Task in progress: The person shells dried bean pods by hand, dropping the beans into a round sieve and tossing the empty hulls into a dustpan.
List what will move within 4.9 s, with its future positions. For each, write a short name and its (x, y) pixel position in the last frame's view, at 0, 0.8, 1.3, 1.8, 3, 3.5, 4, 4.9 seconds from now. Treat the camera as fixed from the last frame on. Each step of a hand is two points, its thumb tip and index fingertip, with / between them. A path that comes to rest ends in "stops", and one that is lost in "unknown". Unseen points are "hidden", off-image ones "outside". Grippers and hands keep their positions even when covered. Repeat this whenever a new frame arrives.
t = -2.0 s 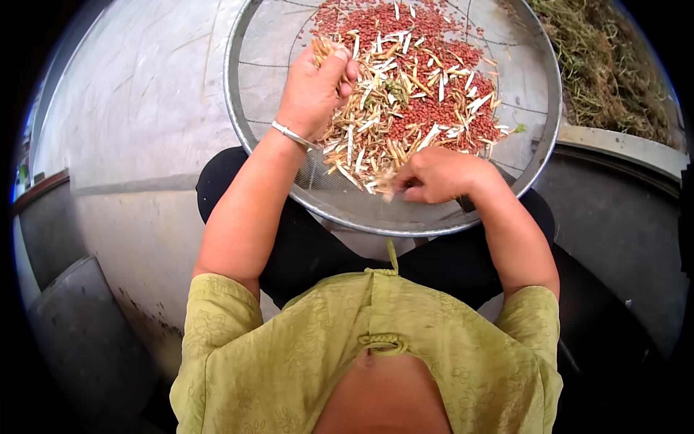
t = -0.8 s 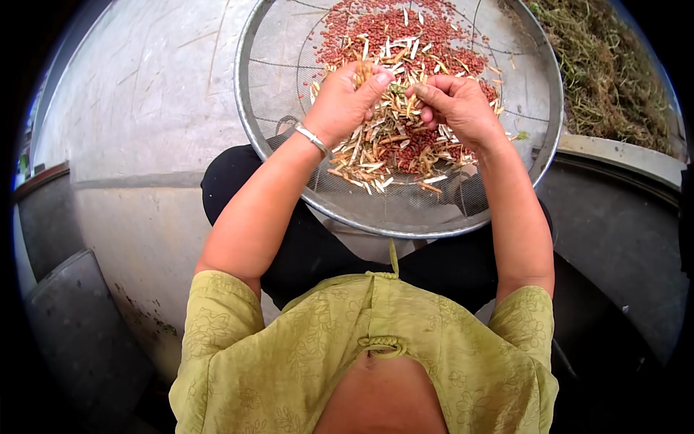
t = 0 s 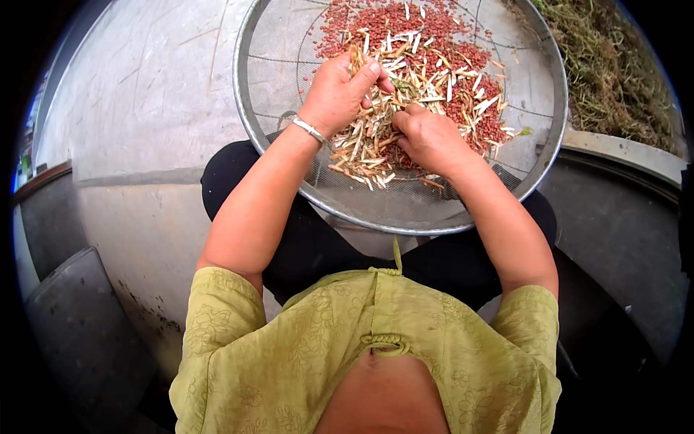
bunch of dried bean pod hulls: (358, 61) (377, 76) (384, 82) (376, 73) (374, 75) (351, 57) (343, 48) (268, 42)
left hand: (381, 65)/(384, 75) (396, 82)/(389, 78) (399, 90)/(386, 87) (397, 87)/(388, 86) (402, 80)/(401, 79) (377, 51)/(381, 69) (359, 38)/(371, 70) (290, 21)/(300, 39)
right hand: (404, 136)/(407, 131) (405, 95)/(412, 103) (407, 99)/(411, 110) (417, 85)/(416, 89) (400, 94)/(392, 87) (431, 173)/(382, 150) unknown

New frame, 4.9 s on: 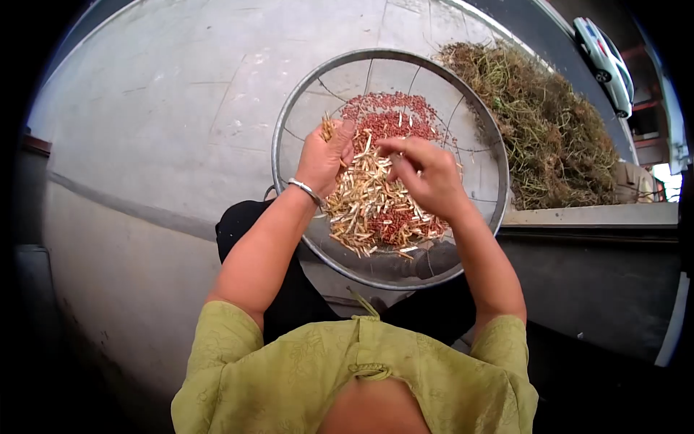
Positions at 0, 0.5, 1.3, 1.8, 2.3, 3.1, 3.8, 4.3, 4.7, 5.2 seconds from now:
bunch of dried bean pod hulls: (329, 129) (343, 132) (388, 163) (384, 164) (380, 161) (342, 126) (380, 161) (394, 169) (378, 152) (383, 155)
left hand: (350, 121)/(349, 134) (367, 130)/(370, 125) (401, 168)/(398, 170) (398, 166)/(394, 165) (399, 165)/(395, 167) (359, 121)/(363, 130) (401, 166)/(400, 164) (414, 177)/(407, 163) (394, 154)/(397, 158) (394, 156)/(393, 169)
right hand: (397, 160)/(382, 141) (400, 152)/(404, 150) (411, 173)/(403, 176) (412, 174)/(409, 169) (404, 183)/(399, 176) (404, 206)/(396, 201) (434, 168)/(433, 164) (416, 170)/(417, 166) (419, 176)/(413, 165) (418, 175)/(411, 173)

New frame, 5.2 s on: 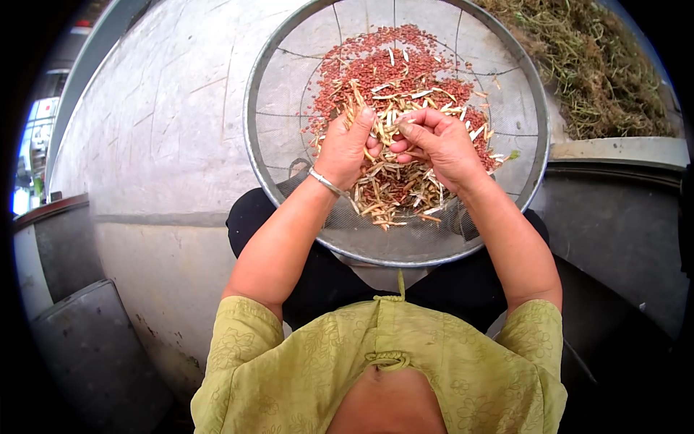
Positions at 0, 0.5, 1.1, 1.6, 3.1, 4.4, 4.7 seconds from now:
bunch of dried bean pod hulls: (354, 111) (356, 116) (371, 126) stops
left hand: (367, 107)/(373, 123) (374, 112)/(381, 124) (397, 131)/(389, 131) (397, 133)/(395, 130) (393, 127)/(388, 126) (393, 128)/(394, 130) (395, 127)/(395, 127)
right hand: (406, 123)/(399, 122) (409, 120)/(397, 122) (408, 123)/(401, 128) (404, 125)/(400, 129) (416, 134)/(422, 136) (432, 127)/(412, 91) (433, 107)/(408, 98)

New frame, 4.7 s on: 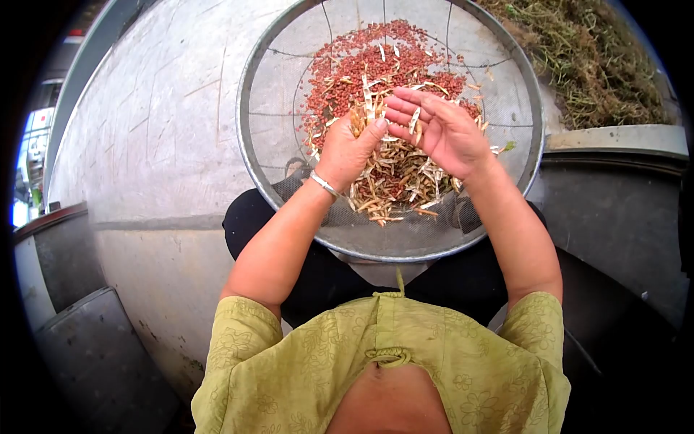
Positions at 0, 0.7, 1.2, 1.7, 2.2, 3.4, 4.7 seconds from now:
bunch of dried bean pod hulls: (360, 120) (351, 113) (428, 123) (571, 252) hidden hidden hidden
left hand: (387, 122)/(387, 122) (337, 103)/(386, 99) (326, 115)/(405, 101) (353, 135)/(400, 115) unknown
right hand: (424, 100)/(400, 92) (357, 118)/(359, 110) (438, 98)/(418, 104) (587, 245)/(577, 233) (561, 267)/(550, 269) (397, 154)/(394, 148) (398, 122)/(386, 111)

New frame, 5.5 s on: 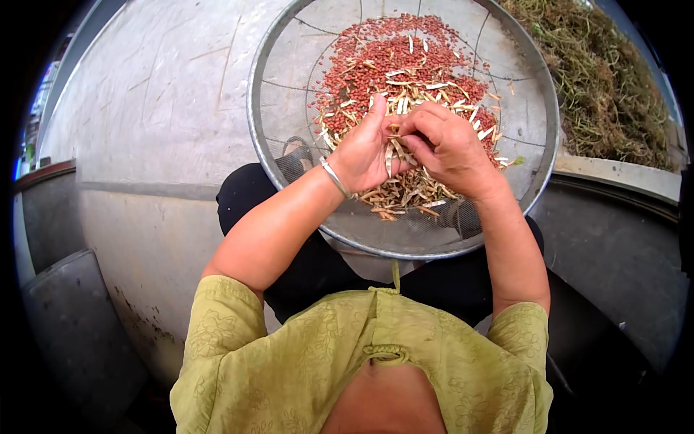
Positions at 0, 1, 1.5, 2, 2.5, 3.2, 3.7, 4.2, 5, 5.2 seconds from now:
bunch of dried bean pods: (396, 146) (387, 144) (374, 127) (358, 127) (384, 120) (352, 117) (371, 126) (403, 135) (396, 144) (395, 143)
left hand: (374, 96)/(426, 122) (372, 94)/(425, 113) (361, 90)/(385, 105) (364, 97)/(382, 95) (405, 108)/(405, 115) (352, 84)/(363, 82) (389, 102)/(399, 102) (406, 119)/(414, 119) (393, 105)/(414, 124) (388, 100)/(416, 125)
right hand: (413, 136)/(411, 131) (403, 146)/(397, 134) (451, 107)/(448, 97) (418, 124)/(425, 124) (408, 124)/(406, 131) (395, 186)/(383, 180) (435, 112)/(430, 115) (418, 118)/(417, 122) (407, 113)/(404, 113) (400, 116)/(398, 114)

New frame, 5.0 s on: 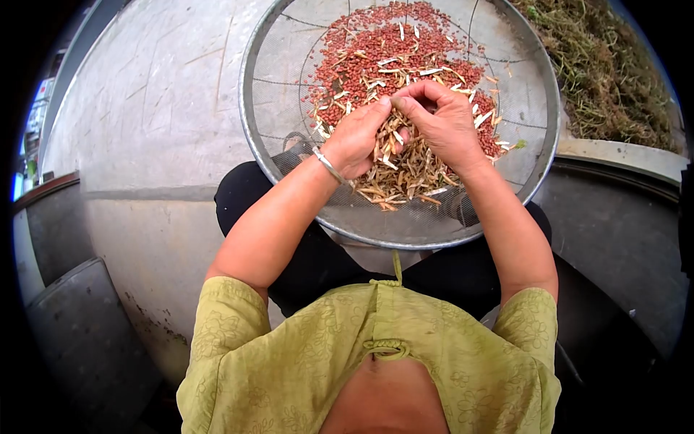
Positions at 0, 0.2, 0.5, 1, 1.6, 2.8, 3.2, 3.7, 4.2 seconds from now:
bunch of dried bean pods: (389, 132) (388, 132) (385, 129) (381, 138) (378, 111) (377, 109) (385, 117) (397, 123) (362, 127)
left hand: (384, 92)/(407, 110) (378, 88)/(409, 112) (378, 91)/(400, 106) (381, 98)/(394, 103) (395, 108)/(400, 109) (393, 109)/(388, 113) (393, 94)/(400, 99) (389, 93)/(407, 98) (360, 96)/(392, 90)
right hand: (398, 100)/(395, 100) (391, 103)/(389, 101) (397, 105)/(392, 97) (394, 132)/(390, 123) (420, 93)/(414, 94) (416, 111)/(404, 94) (423, 79)/(390, 83) (431, 76)/(392, 79) (348, 136)/(350, 93)

